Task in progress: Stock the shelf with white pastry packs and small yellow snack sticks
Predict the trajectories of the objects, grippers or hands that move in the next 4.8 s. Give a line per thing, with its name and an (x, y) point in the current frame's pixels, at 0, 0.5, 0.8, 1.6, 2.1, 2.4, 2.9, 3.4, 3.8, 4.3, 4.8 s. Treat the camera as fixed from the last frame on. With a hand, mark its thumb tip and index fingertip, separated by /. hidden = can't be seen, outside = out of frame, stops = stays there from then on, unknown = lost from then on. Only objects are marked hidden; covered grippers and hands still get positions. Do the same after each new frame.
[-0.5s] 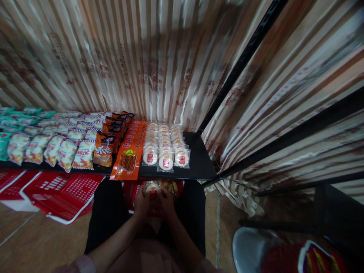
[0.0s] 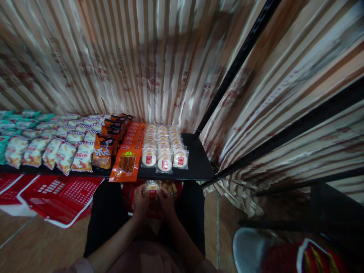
white round pastry pack with red label: (152, 190) (152, 185) (151, 181) (149, 167) (149, 165) (149, 164) stops
left hand: (147, 191)/(147, 186) (146, 184)/(145, 180) (145, 179)/(144, 175) (144, 173)/(142, 163) (146, 172)/(145, 164) (145, 171)/(144, 164) (146, 173)/(147, 165) (148, 177)/(153, 172) (150, 175)/(154, 171) (149, 174)/(154, 171) (157, 168)/(153, 156)

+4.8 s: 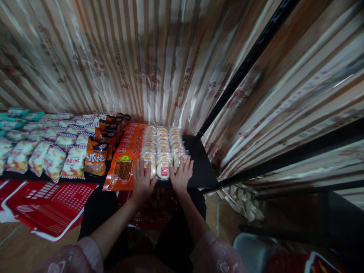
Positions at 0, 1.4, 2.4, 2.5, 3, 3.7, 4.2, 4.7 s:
left hand: (155, 176)/(151, 162) (165, 172)/(162, 159) (166, 168)/(164, 156) (167, 169)/(165, 157) (151, 161)/(148, 151) (151, 161)/(150, 152) (143, 139)/(147, 136) (144, 127)/(146, 127)
right hand: (172, 166)/(182, 157) (172, 161)/(178, 151) (171, 158)/(175, 150) (171, 158)/(175, 149) (171, 156)/(170, 148) (163, 160)/(161, 154) (162, 140)/(156, 140) (158, 127)/(155, 126)

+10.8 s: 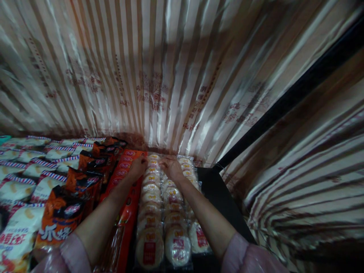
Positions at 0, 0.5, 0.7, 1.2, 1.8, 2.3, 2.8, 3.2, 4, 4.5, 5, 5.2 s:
left hand: (145, 163)/(147, 164) (145, 165)/(147, 165) (145, 165)/(147, 164) (145, 165)/(147, 165) (145, 165)/(146, 163) (142, 167)/(143, 171) stops
right hand: (161, 165)/(158, 165) (162, 164)/(159, 164) (162, 163)/(159, 164) (162, 168)/(159, 169) (161, 171)/(160, 174) (162, 170)/(160, 172) (162, 170)/(160, 172) (161, 171)/(159, 171) (159, 178)/(159, 177) (157, 179)/(156, 181) stops

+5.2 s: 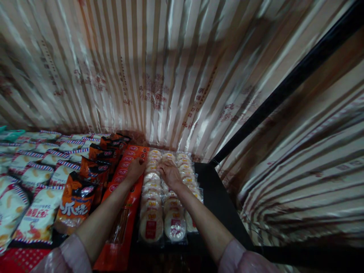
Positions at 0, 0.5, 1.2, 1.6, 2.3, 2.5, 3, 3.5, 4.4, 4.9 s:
left hand: (145, 162)/(145, 163) (146, 167)/(146, 168) (145, 168)/(146, 168) (145, 168)/(146, 168) (145, 169)/(146, 168) (145, 169)/(146, 167) (144, 169)/(144, 168) (143, 176)/(145, 177) stops
right hand: (158, 169)/(157, 172) (158, 168)/(157, 169) (160, 168)/(157, 168) (159, 175)/(157, 177) (159, 178)/(159, 182) (159, 178)/(158, 182) (158, 175)/(157, 179) (157, 176)/(156, 178) (159, 182)/(155, 181) (158, 187)/(158, 188)

